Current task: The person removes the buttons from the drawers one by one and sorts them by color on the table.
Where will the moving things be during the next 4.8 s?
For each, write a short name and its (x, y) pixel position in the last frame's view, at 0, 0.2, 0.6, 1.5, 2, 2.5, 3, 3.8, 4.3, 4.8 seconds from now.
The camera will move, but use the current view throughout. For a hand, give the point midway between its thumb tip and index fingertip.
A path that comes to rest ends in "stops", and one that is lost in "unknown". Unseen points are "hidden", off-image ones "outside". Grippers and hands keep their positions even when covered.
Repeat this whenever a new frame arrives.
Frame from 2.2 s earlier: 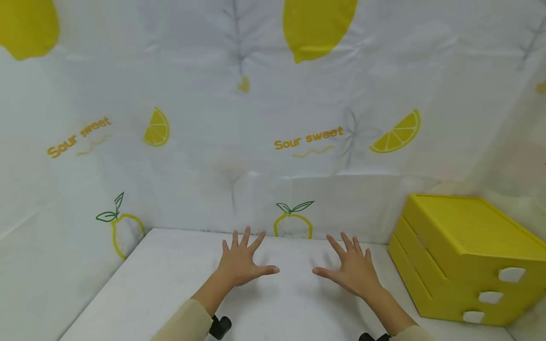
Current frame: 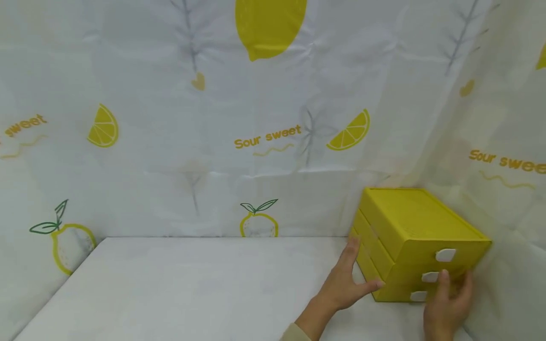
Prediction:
yellow three-drawer cabinet: (415, 243) (415, 243) (416, 243) (404, 245) (394, 249) (360, 248) (314, 242) (258, 238) (254, 237) (254, 237)
yellow drawer with white handle: (441, 254) (441, 254) (441, 253) (415, 251) (399, 254) (360, 254) (315, 249) (258, 246) stops
left hand: (378, 260) (390, 269) unknown
right hand: (468, 272) (465, 273) (466, 274) (437, 278) (429, 284) (396, 280) (350, 269) (294, 259) stops

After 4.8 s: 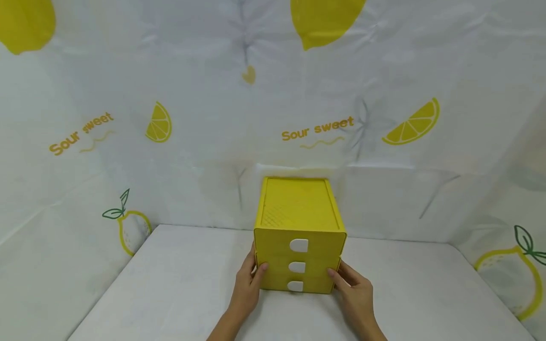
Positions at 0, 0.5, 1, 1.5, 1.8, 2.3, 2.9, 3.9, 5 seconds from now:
yellow drawer with white handle: (299, 244) (300, 244) (299, 244) (299, 244) (298, 244) (298, 246) (299, 252) (300, 256) (301, 271)
green push button with white base: hidden hidden hidden hidden hidden hidden (314, 238) (318, 244) (322, 272)
pink push button with white base: hidden hidden hidden hidden hidden hidden (275, 236) (276, 242) (274, 269)
left hand: (267, 252) (267, 251) (259, 219) (270, 220) stops
right hand: (338, 265) (347, 258) (341, 250) (318, 244) (311, 248) (309, 249) (312, 261) (310, 264) (314, 299)

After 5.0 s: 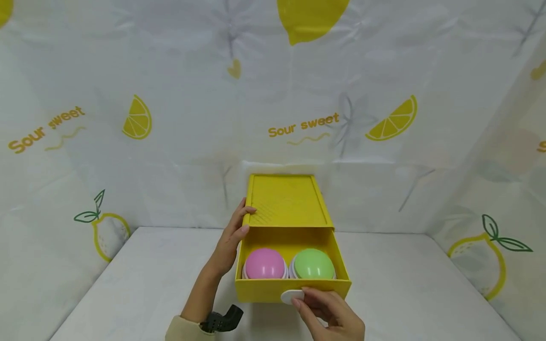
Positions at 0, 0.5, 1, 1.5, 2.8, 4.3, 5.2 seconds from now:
green push button with white base: (312, 267) (311, 269) (311, 269) (312, 269) (315, 266) (336, 237) (374, 232)
right hand: (305, 295) (320, 290) (311, 255) (306, 261) (312, 266) (351, 226) (394, 224)

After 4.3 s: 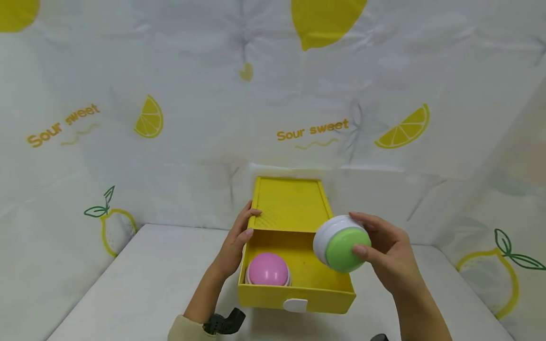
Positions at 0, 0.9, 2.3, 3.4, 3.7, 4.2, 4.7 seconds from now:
green push button with white base: (342, 243) (382, 240) (363, 259) (359, 268) stops
right hand: (358, 233) (402, 233) (376, 246) (370, 257) (368, 256) (368, 264) (367, 266)

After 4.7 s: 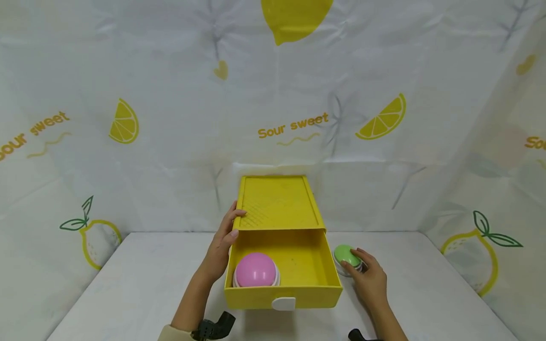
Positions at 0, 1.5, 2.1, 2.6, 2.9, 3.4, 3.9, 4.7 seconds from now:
green push button with white base: (347, 259) (340, 238) stops
right hand: (356, 257) (346, 237) (350, 234) (348, 212) (331, 212) (290, 238) (261, 263) (258, 268)

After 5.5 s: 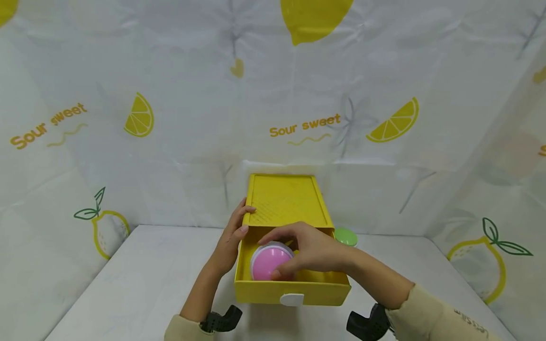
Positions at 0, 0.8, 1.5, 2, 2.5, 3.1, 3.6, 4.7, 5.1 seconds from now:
pink push button with white base: (273, 263) (294, 246) (353, 231) (368, 239) (368, 245) (355, 263) stops
right hand: (269, 261) (295, 242) (364, 225) (380, 234) (378, 236) (365, 255) (368, 258) (363, 263) (361, 260)

